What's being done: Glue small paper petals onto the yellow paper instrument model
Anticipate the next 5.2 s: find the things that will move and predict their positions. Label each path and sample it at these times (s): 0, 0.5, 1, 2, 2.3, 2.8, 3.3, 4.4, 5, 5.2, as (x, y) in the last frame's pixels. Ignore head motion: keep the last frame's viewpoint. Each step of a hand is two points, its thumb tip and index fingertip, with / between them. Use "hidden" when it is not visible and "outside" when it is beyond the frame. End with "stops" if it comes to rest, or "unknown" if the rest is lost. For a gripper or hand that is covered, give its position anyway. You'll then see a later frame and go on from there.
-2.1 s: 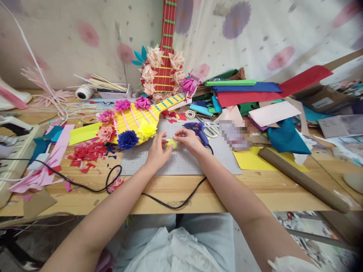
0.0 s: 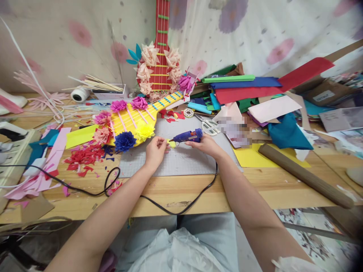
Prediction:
blue hot glue gun: (189, 136) (190, 136) (189, 135) (196, 125) stops
small yellow paper petal: (170, 142) (170, 142) (170, 142) (175, 135) (182, 126) (182, 124) (178, 129) (153, 126) stops
left hand: (168, 140)/(166, 142) (169, 139)/(166, 142) (169, 140)/(167, 142) (176, 132)/(173, 134) (180, 127)/(178, 128) (182, 127)/(180, 127) (159, 134)/(160, 110) (147, 126)/(138, 107) stops
right hand: (185, 143)/(186, 141) (185, 142)/(186, 141) (185, 141)/(186, 141) (192, 129)/(199, 128) (193, 134)/(199, 135) (182, 124)/(184, 127) (179, 129)/(181, 128) (155, 132)/(155, 124) (152, 130)/(153, 123) (151, 126)/(155, 122)

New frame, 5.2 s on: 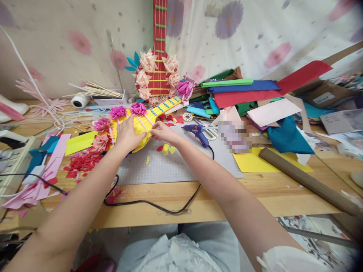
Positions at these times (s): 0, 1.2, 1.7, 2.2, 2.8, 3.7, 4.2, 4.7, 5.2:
blue hot glue gun: (196, 131) (196, 131) (196, 131) (196, 131) (196, 131) (197, 129) (212, 121) (194, 125) (196, 124)
yellow paper flower: (143, 137) (144, 135) (145, 136) (146, 135) (136, 134) (170, 136) (169, 141) stops
left hand: (145, 133)/(137, 114) (143, 126)/(142, 121) (140, 139)/(143, 138) (144, 140)/(142, 140) (138, 136)/(138, 137) (166, 138)/(169, 130) (164, 143)/(168, 135) (167, 145)/(171, 139) (166, 144)/(171, 139)
right hand: (150, 132)/(153, 128) (171, 141)/(173, 139) (182, 143)/(181, 142) (181, 143)/(181, 142) (181, 143)/(181, 142) (193, 136)/(197, 135) (205, 126)/(201, 129) (191, 130)/(187, 130) (193, 131)/(190, 130)

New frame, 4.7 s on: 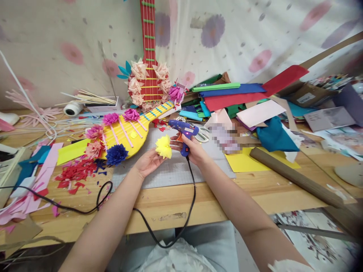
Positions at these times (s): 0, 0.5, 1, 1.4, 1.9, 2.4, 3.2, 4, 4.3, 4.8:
blue hot glue gun: (185, 129) (187, 128) (192, 139) stops
right hand: (182, 134)/(179, 134) (184, 135)/(182, 134) (189, 145)/(195, 151) (187, 146)/(194, 151) (186, 146)/(193, 149) (187, 144)/(192, 147) (187, 145)/(194, 150) (186, 145)/(194, 150) (186, 146)/(193, 149) (187, 146)/(190, 147)

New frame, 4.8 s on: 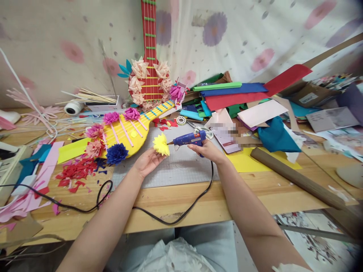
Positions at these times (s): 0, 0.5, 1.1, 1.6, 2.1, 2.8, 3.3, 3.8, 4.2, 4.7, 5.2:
blue hot glue gun: (191, 139) (191, 138) (190, 138) (199, 133) (203, 131) stops
yellow paper flower: (161, 145) (162, 146) (163, 146) (153, 137) (141, 135) stops
left hand: (156, 147)/(162, 141) (158, 148)/(163, 142) (159, 148)/(164, 143) (149, 139)/(152, 136) (135, 135)/(137, 135) (135, 137)/(136, 138) (135, 139)/(136, 140) (132, 137)/(134, 139) (136, 136)/(135, 136) (137, 138)/(137, 138) (138, 139)/(137, 141)
right hand: (187, 146)/(190, 147) (187, 145)/(190, 149) (186, 144)/(190, 148) (195, 138)/(194, 145) (199, 133)/(197, 139) stops

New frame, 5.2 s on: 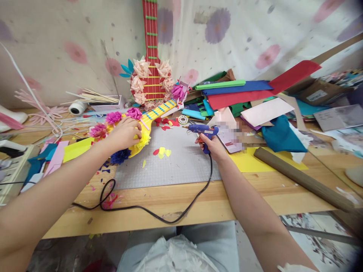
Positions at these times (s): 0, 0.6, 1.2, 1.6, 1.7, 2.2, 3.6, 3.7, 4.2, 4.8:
left hand: (140, 138)/(139, 140) (142, 139)/(140, 142) (141, 139)/(141, 141) (131, 109)/(132, 108) (127, 97)/(130, 99) (145, 139)/(142, 134) (90, 73)/(118, 83) (144, 108)/(147, 114) (160, 149)/(163, 145) (161, 157)/(166, 146)

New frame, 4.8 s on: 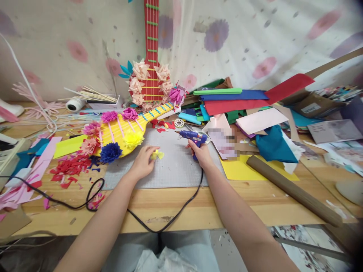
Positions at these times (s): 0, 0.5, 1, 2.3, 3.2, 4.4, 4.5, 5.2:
blue hot glue gun: (194, 138) (191, 139) (191, 138) (177, 148) (176, 148) (177, 148) (176, 148) (182, 142)
left hand: (154, 159)/(160, 148) (152, 159)/(153, 157) (155, 151)/(153, 151) (156, 153)/(150, 146) (157, 153)/(151, 146) (155, 152)/(149, 146) (155, 152)/(150, 146) (159, 153)/(154, 148)
right hand: (189, 139)/(188, 146) (186, 141)/(187, 148) (185, 141)/(186, 147) (173, 154)/(174, 153) (172, 155)/(173, 153) (172, 155)/(173, 152) (173, 155)/(173, 152) (177, 146)/(181, 148)

